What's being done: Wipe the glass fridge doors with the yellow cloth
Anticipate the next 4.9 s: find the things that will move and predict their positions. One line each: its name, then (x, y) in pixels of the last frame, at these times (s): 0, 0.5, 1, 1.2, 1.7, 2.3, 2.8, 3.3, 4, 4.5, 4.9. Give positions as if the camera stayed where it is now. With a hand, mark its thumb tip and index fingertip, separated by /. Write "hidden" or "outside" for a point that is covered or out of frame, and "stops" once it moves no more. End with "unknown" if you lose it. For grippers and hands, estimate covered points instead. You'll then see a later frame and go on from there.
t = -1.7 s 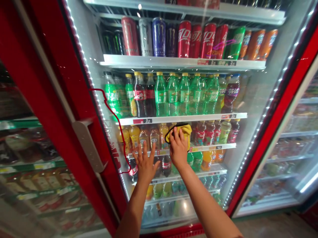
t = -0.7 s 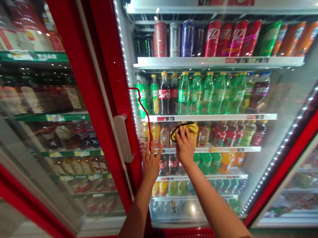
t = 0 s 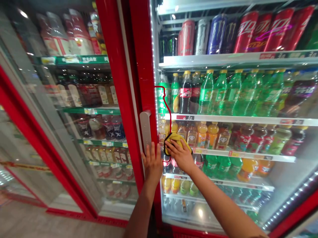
yellow cloth with black trim: (177, 143) (171, 141) (164, 141) (164, 135) (149, 116) (156, 140) (167, 131) (165, 128) (186, 113) (207, 114) (211, 114)
left hand: (160, 157)/(158, 144) (153, 161)/(153, 147) (151, 162)/(151, 147) (151, 161)/(151, 147) (149, 161)/(147, 149) (142, 164)/(140, 151) (147, 162)/(145, 149) (154, 157)/(152, 143) (165, 141)/(164, 127) (180, 135)/(179, 120) (188, 135)/(188, 120)
right hand: (171, 152)/(163, 147) (165, 149)/(156, 145) (159, 150)/(150, 148) (158, 146)/(151, 143) (147, 130)/(139, 128) (151, 151)/(145, 151) (160, 142)/(154, 138) (158, 137)/(152, 131) (180, 124)/(174, 119) (198, 125)/(193, 116) (203, 125)/(198, 118)

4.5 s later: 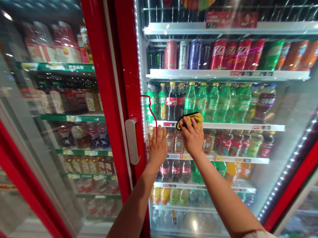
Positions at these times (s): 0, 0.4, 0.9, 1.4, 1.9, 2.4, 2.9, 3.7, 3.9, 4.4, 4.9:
yellow cloth with black trim: (190, 122) (194, 123) (211, 118) (223, 119) (239, 121) (250, 119) (258, 121) (287, 129) (262, 127) (278, 134) (299, 135)
left hand: (166, 143)/(165, 128) (175, 142)/(173, 128) (186, 140)/(186, 125) (198, 139)/(200, 125) (207, 140)/(211, 126) (214, 142)/(217, 127) (222, 144)/(226, 129) unknown
right hand: (182, 132)/(178, 125) (187, 133)/(183, 126) (204, 128)/(199, 119) (216, 129)/(211, 120) (231, 130)/(227, 120) (240, 128)/(237, 118) (249, 131)/(245, 121) (272, 136)/(276, 125) (256, 138)/(251, 127) (267, 143)/(265, 131) (283, 142)/(289, 130)

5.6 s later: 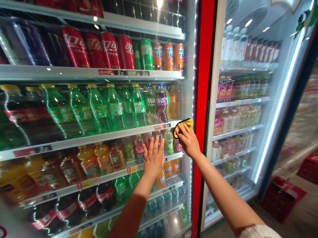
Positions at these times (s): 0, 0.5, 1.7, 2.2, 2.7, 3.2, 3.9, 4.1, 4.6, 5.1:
yellow cloth with black trim: (184, 127) (197, 124) (201, 109) (193, 109) (187, 112) (178, 119) (166, 118) (152, 112) (145, 116) (125, 128)
left hand: (163, 154)/(164, 139) (171, 153)/(175, 139) (173, 147)/(176, 133) (163, 148)/(164, 134) (156, 152)/(157, 138) (148, 152)/(144, 137) (127, 159)/(121, 143) (122, 159)/(113, 142) (105, 166)/(95, 150) (91, 171)/(77, 155)
right hand: (180, 138)/(174, 131) (193, 133)/(190, 122) (194, 117)/(194, 104) (190, 117)/(187, 107) (184, 120)/(183, 109) (174, 128)/(170, 120) (160, 129)/(156, 118) (145, 124)/(141, 109) (139, 127)/(132, 112) (122, 142)/(109, 131)

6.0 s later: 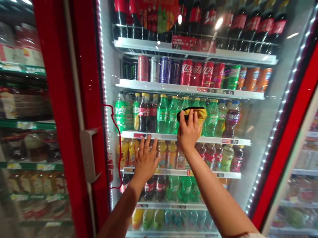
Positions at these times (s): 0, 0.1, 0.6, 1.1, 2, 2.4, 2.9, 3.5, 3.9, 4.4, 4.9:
yellow cloth with black trim: (193, 116) (178, 118) (175, 117) (167, 121) (117, 132) (119, 117) (106, 112) (101, 111) (115, 146) (101, 118) (119, 128)
left hand: (158, 154)/(157, 138) (156, 155)/(155, 138) (140, 155)/(140, 139) (128, 156)/(131, 140) (103, 155)/(94, 139) (96, 156)/(84, 140) (94, 157)/(84, 142) (91, 159)/(85, 143) (93, 159)/(83, 144) (93, 157)/(83, 142) (102, 154)/(93, 139)
right hand: (182, 125)/(181, 110) (167, 128)/(163, 116) (166, 128)/(161, 115) (161, 132)/(153, 123) (111, 141)/(100, 132) (110, 127)/(104, 119) (93, 124)/(90, 122) (88, 123)/(85, 123) (107, 159)/(101, 154) (92, 131)/(85, 128) (112, 139)/(104, 133)

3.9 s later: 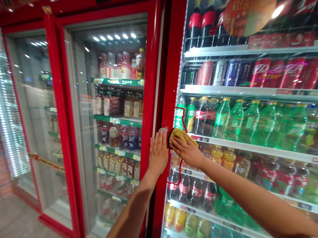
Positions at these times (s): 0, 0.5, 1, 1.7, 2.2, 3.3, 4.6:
yellow cloth with black trim: (182, 139) (173, 114) (188, 124) (223, 107) (244, 109) (290, 110) outside
left hand: (166, 148)/(165, 134) (166, 146)/(166, 133) (173, 145)/(173, 131) (191, 143)/(195, 129) (209, 143)/(214, 128) (241, 133)/(256, 118) (263, 150)/(282, 136)
right hand: (176, 150)/(170, 145) (166, 124)/(161, 122) (182, 133)/(175, 127) (213, 120)/(208, 109) (234, 122)/(228, 110) (273, 120)/(270, 106) (309, 147)/(308, 130)

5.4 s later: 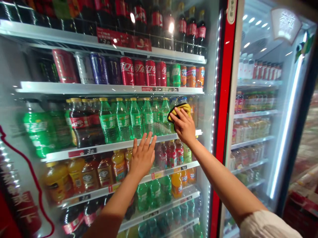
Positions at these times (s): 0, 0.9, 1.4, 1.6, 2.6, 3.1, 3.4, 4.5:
yellow cloth with black trim: (180, 112) (202, 124) (202, 126) (199, 107) (220, 111) (221, 103) (215, 105) (203, 104)
left hand: (153, 151)/(156, 137) (170, 147)/(175, 134) (180, 147)/(186, 134) (184, 145)/(188, 131) (198, 137)/(204, 125) (198, 131)/(205, 119) (197, 129)/(203, 116) (187, 128)/(191, 114)
right hand: (177, 123)/(169, 114) (198, 134)/(194, 124) (198, 135)/(193, 126) (195, 120)/(189, 112) (216, 120)/(212, 109) (216, 112)/(213, 101) (210, 114)/(206, 105) (201, 111)/(196, 106)

